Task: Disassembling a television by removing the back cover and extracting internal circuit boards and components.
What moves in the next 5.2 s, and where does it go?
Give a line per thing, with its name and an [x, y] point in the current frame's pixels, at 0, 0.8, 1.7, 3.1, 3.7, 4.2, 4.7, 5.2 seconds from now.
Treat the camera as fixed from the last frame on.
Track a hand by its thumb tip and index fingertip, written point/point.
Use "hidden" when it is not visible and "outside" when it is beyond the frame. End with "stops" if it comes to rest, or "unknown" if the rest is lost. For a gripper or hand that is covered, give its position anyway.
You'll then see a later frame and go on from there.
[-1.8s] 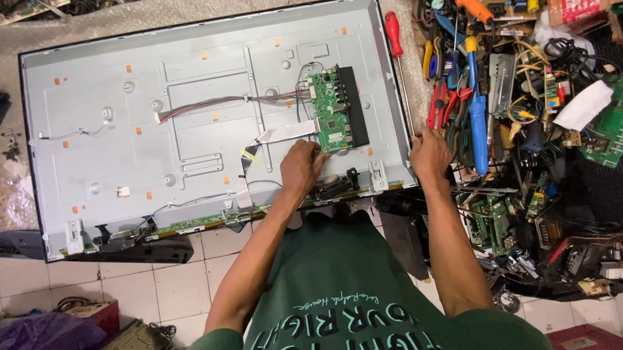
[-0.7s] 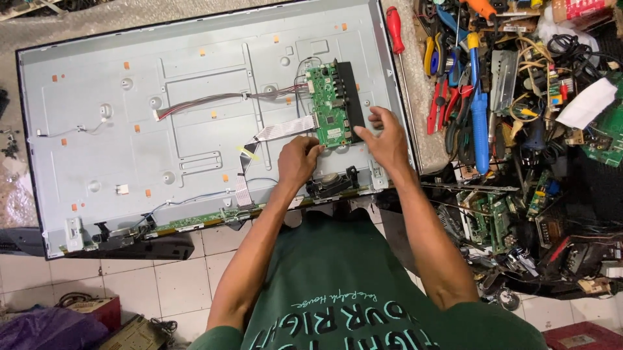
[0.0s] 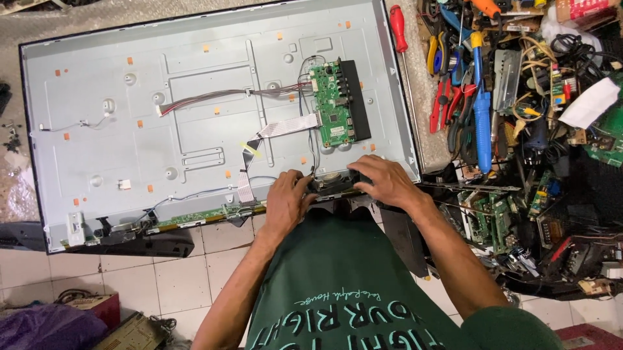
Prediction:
black oval speaker: [333, 184] [337, 181] [295, 156] [280, 148] [291, 156] stops
left hand: [315, 194]/[310, 182] [319, 192]/[320, 180] [273, 156]/[275, 151] [277, 161]/[265, 140] [284, 170]/[279, 146] [288, 162]/[276, 137] [306, 72]/[305, 74] [312, 72]/[309, 78]
right hand: [354, 185]/[349, 168] [353, 175]/[350, 157] [322, 159]/[320, 142] [372, 143]/[373, 136] [351, 79]/[352, 77] [335, 54]/[341, 49] [340, 91]/[357, 84] [344, 87]/[352, 87]

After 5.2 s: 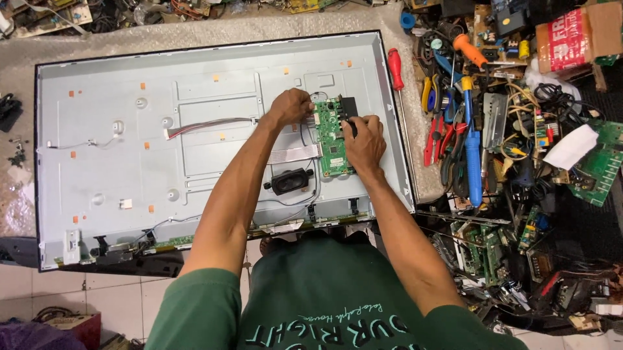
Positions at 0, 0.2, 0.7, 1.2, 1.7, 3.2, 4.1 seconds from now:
white flat ribbon cable with yellow tape: [282, 156] [282, 156] [282, 156] [282, 156] [282, 156] [238, 182] [239, 183]
left hand: [314, 106]/[311, 110] [314, 107]/[312, 112] [294, 97]/[294, 98] [152, 209]/[141, 204] [249, 206]/[234, 192] [251, 182]/[247, 185] [247, 181]/[250, 184]
right hand: [344, 122]/[351, 122] [345, 122]/[351, 122] [344, 123]/[351, 122] [348, 130]/[356, 123] [396, 169]/[406, 164] [253, 168]/[251, 166] [250, 165]/[252, 168]

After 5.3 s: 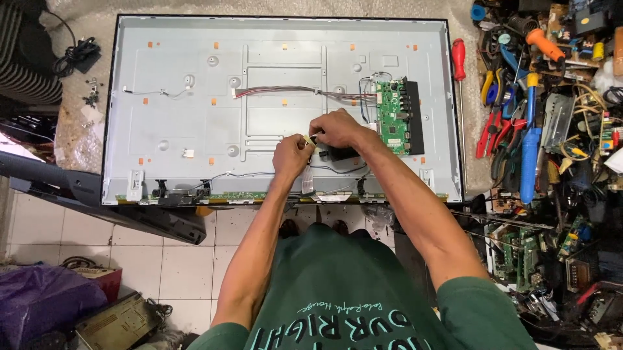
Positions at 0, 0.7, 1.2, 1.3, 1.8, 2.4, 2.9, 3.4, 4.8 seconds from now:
black oval speaker: [180, 197] [180, 197] [180, 197] [180, 197] [180, 197] [180, 197] [182, 195] [188, 170] [197, 133]
left hand: [313, 150]/[309, 151] [299, 132]/[297, 125] [299, 132]/[296, 127] [289, 137]/[287, 131] [162, 185]/[144, 179] [159, 205]/[164, 187] [150, 198]/[155, 191] [151, 169]/[160, 157] [175, 132]/[174, 124]
right hand: [315, 139]/[313, 138] [444, 118]/[452, 113] [462, 158]/[470, 161] [458, 158]/[465, 160] [471, 157]/[474, 159] [266, 181]/[263, 177] [200, 197]/[205, 192] [211, 175]/[212, 168] [302, 170]/[305, 170]

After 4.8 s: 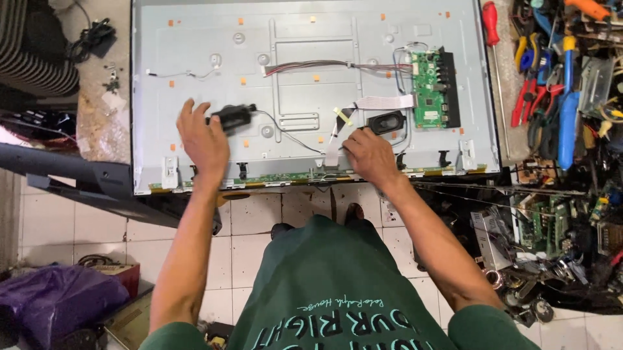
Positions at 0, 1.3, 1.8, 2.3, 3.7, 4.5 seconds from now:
green main circuit board with black bracket: [435, 89] [435, 89] [435, 89] [435, 89] [434, 90] [449, 87]
black oval speaker: [386, 122] [386, 122] [386, 122] [384, 125] [375, 131] [376, 137]
left hand: [216, 116]/[214, 108] [319, 150]/[314, 149] [320, 126]/[318, 125] [331, 112]/[331, 110] [371, 146]/[372, 123] [369, 148]/[371, 125]
right hand: [344, 150]/[348, 149] [341, 150]/[345, 147] [368, 128]/[371, 125] [366, 134]/[399, 100] [437, 108]/[477, 83] [457, 100]/[484, 78]

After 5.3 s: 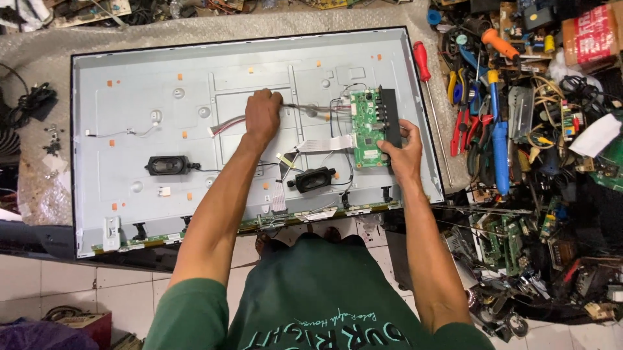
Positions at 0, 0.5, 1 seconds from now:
left hand: [277, 102]/[278, 104] [287, 110]/[284, 109] [288, 110]/[283, 111]

